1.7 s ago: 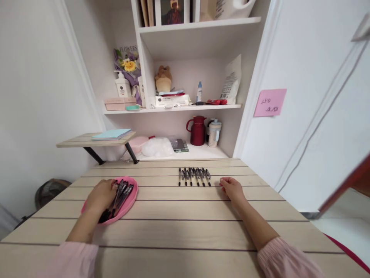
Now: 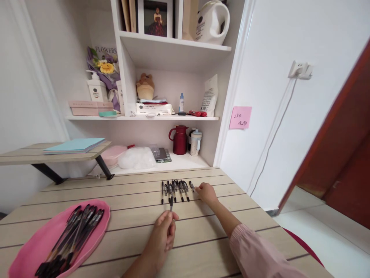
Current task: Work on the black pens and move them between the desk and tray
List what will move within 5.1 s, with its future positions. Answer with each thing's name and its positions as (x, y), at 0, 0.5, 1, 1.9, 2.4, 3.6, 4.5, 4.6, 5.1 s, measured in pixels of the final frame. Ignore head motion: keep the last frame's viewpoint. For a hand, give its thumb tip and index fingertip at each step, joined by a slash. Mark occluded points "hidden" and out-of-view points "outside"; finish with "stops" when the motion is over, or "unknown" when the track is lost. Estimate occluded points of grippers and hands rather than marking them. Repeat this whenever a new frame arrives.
black pen: (171, 212) (175, 214) (179, 217) (179, 217) (179, 215) (180, 218) (180, 218) (180, 218) (178, 214)
small silver pen tip: hidden hidden (188, 195) (185, 201) (184, 201) (186, 204) (185, 204) (185, 204) (183, 201)
left hand: (173, 212)/(176, 220) (177, 217)/(179, 226) (182, 221)/(183, 230) (181, 220)/(182, 229) (180, 221)/(182, 229) (181, 223)/(183, 230) (181, 222)/(183, 229) (181, 222)/(183, 230) (180, 219)/(182, 228)
right hand: (195, 188)/(199, 193) (197, 193)/(197, 193) (188, 193)/(189, 194) (185, 202)/(185, 204) (186, 201)/(182, 202) (185, 203)/(184, 204) (184, 206)/(184, 205) (184, 207)/(185, 206) (191, 185)/(192, 183)

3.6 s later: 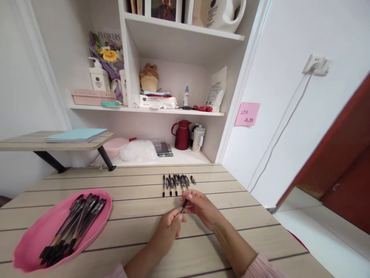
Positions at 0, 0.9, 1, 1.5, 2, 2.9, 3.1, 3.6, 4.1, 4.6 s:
black pen: (182, 211) (181, 211) (181, 211) (179, 207) (179, 208) (179, 209) (178, 209) (168, 197) (68, 214) (78, 215)
pen cap: (193, 180) (193, 180) (193, 180) (192, 178) (195, 179) (183, 195) (184, 195) (174, 186) (77, 201) hidden
left hand: (183, 215)/(184, 223) (183, 214)/(184, 222) (183, 215)/(184, 222) (181, 212)/(183, 220) (181, 213)/(183, 220) (181, 213)/(181, 220) (181, 213)/(182, 220) (171, 203)/(170, 194) (59, 217)/(65, 206) (78, 212)/(78, 215)
right hand: (188, 197)/(186, 198) (187, 199)/(186, 199) (186, 200)/(187, 200) (193, 179)/(193, 177) (193, 181)/(192, 181) (179, 200)/(183, 203) (179, 200)/(183, 204) (190, 190)/(187, 197) (191, 192)/(189, 199) (194, 190)/(192, 196)

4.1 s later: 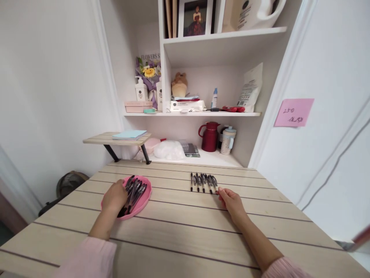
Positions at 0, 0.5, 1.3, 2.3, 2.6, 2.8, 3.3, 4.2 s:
black pen: (215, 185) (215, 185) (215, 183) (194, 196) (196, 196) (197, 198) (207, 198) (208, 198)
left hand: (122, 188)/(124, 183) (132, 188)/(131, 190) (203, 209)/(206, 210) (196, 194)/(196, 195) (197, 194)/(198, 196) (199, 195)/(200, 197) (207, 202)/(208, 207) (207, 203)/(208, 206)
right hand: (219, 189)/(217, 196) (223, 188)/(220, 194) (218, 190)/(219, 191) (221, 184)/(221, 186) (218, 184)/(219, 184) (221, 188)/(220, 187) (222, 184)/(222, 185) (218, 187)/(219, 189)

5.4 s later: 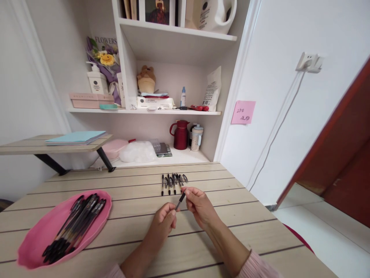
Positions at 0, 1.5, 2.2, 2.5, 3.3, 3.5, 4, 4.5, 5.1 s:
pen cap: (185, 178) (185, 178) (185, 178) (185, 178) (184, 176) (190, 177) (197, 182) (189, 191) (186, 195)
small silver pen tip: (186, 192) (187, 193) (186, 193) (186, 193) (179, 187) (179, 187) (186, 193) hidden hidden
left hand: (178, 211)/(179, 211) (177, 212)/(179, 210) (177, 212)/(179, 211) (176, 213)/(178, 212) (172, 205)/(174, 207) (173, 206)/(175, 208) (175, 211)/(176, 214) stops
right hand: (186, 192)/(183, 191) (187, 193)/(186, 191) (186, 194)/(184, 192) (186, 195)/(185, 196) (185, 178)/(184, 175) (191, 182)/(190, 181) (196, 183)/(197, 181) (187, 192)/(187, 190) (181, 196)/(182, 196)

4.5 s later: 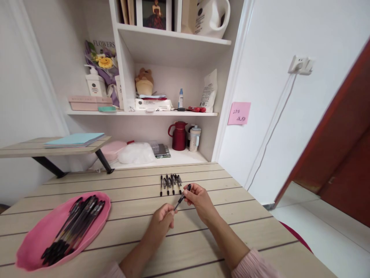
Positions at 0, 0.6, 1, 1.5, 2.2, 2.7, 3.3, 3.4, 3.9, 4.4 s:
black pen: (176, 205) (176, 206) (176, 207) (107, 190) (85, 218) hidden hidden hidden hidden hidden
black pen: (179, 185) (179, 185) (179, 185) (179, 185) (179, 185) (178, 185) (168, 196) (162, 204) (159, 213) (168, 206)
pen cap: (187, 191) (184, 194) (184, 195) (115, 176) (96, 209) hidden hidden hidden hidden hidden
left hand: (174, 212)/(175, 215) (174, 213)/(175, 215) (174, 213)/(175, 215) (105, 197)/(109, 195) (93, 206)/(97, 206) (175, 218)/(178, 214) (163, 198)/(164, 196) (161, 199)/(163, 197) (162, 199)/(166, 202) (172, 206)/(176, 206)
right hand: (184, 191)/(185, 189) (180, 196)/(180, 196) (179, 197)/(179, 197) (179, 215)/(180, 218) (181, 211)/(180, 214) (182, 189)/(184, 192) (174, 204)/(176, 211) (169, 216)/(173, 222) (182, 185)/(183, 185) (184, 191)/(183, 193)

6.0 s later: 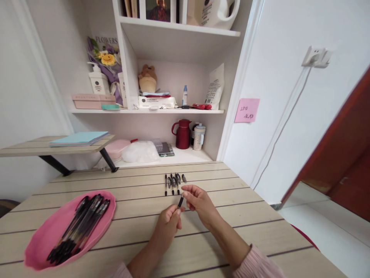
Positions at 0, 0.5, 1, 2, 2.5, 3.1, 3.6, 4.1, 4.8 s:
pen cap: (184, 178) (184, 178) (184, 178) (184, 178) (184, 178) (184, 178) (184, 178) (184, 178) (192, 182)
left hand: (181, 211)/(185, 212) (182, 211)/(185, 213) (181, 212)/(185, 215) (182, 213)/(184, 220) (181, 212)/(184, 218) (181, 212)/(183, 219) (181, 212)/(185, 217) (176, 205)/(180, 208) (179, 209)/(184, 211)
right hand: (184, 192)/(184, 190) (183, 195)/(183, 198) (182, 198)/(184, 198) (183, 198)/(185, 199) (183, 198)/(185, 200) (183, 198)/(186, 200) (183, 199)/(185, 199) (190, 178)/(189, 180) (191, 181)/(192, 185)

